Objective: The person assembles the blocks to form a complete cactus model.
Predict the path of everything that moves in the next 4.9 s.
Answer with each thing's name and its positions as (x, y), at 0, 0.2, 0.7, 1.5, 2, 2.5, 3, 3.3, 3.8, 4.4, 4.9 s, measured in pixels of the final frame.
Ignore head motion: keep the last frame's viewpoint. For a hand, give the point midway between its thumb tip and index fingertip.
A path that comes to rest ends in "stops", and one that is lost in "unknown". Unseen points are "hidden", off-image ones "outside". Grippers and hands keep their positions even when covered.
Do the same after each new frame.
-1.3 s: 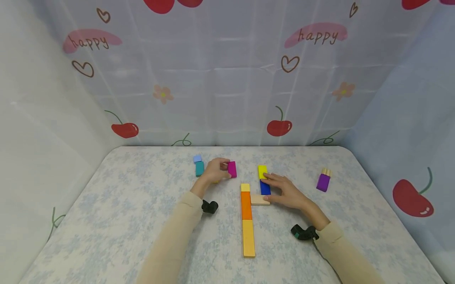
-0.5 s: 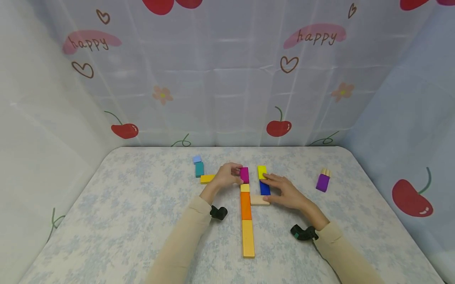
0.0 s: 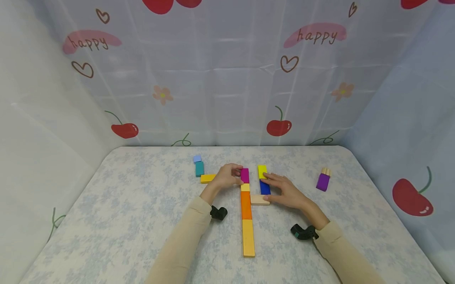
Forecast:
left hand: (246, 175) (246, 176) (246, 176) (245, 174) (246, 173) (250, 193) (249, 199) (249, 200) unknown

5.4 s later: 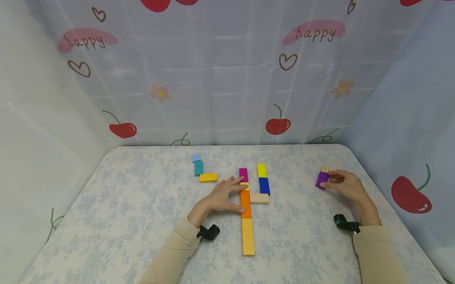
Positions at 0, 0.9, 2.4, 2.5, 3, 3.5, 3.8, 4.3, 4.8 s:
purple rectangular block: (322, 181) (322, 180) (264, 151) (258, 151) (245, 156) (243, 161) stops
right hand: (326, 178) (326, 180) (268, 151) (263, 151) (249, 155) (247, 159) stops

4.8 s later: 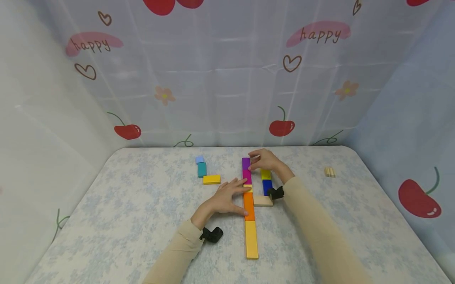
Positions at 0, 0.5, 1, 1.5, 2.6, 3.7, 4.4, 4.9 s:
small ridged wooden block: (330, 172) (330, 172) (330, 172) (330, 172) (330, 172) (329, 171) (328, 170) (309, 159)
right hand: (251, 161) (270, 160) (304, 160) (333, 160) (335, 169) (334, 172) (333, 170) (315, 159)

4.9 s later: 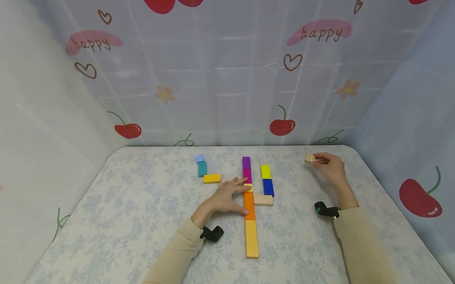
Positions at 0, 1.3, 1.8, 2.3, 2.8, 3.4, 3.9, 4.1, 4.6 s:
small ridged wooden block: (310, 159) (250, 147) (246, 150) (246, 152) stops
right hand: (315, 158) (255, 146) (250, 149) (250, 152) (250, 153) (253, 150) (262, 151) (269, 159) (272, 177)

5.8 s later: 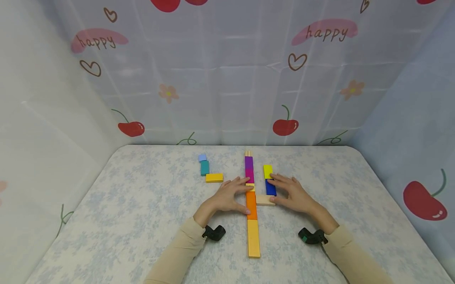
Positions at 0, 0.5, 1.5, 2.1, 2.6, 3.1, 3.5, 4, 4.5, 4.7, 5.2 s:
golden yellow rectangular block: (214, 177) (214, 177) (214, 177) (214, 177) (215, 178) (215, 178) (214, 178) (220, 175) (231, 177) (233, 178) (235, 182)

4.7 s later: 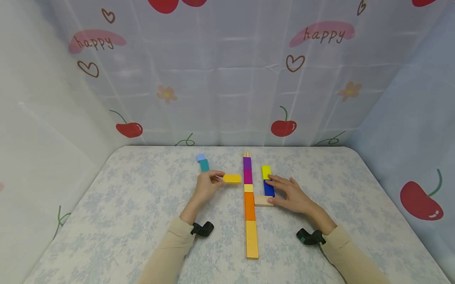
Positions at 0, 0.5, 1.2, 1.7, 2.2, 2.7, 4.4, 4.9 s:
left hand: (227, 179) (230, 182) (230, 184) (231, 184) (231, 185) (225, 177) (204, 166) (204, 166)

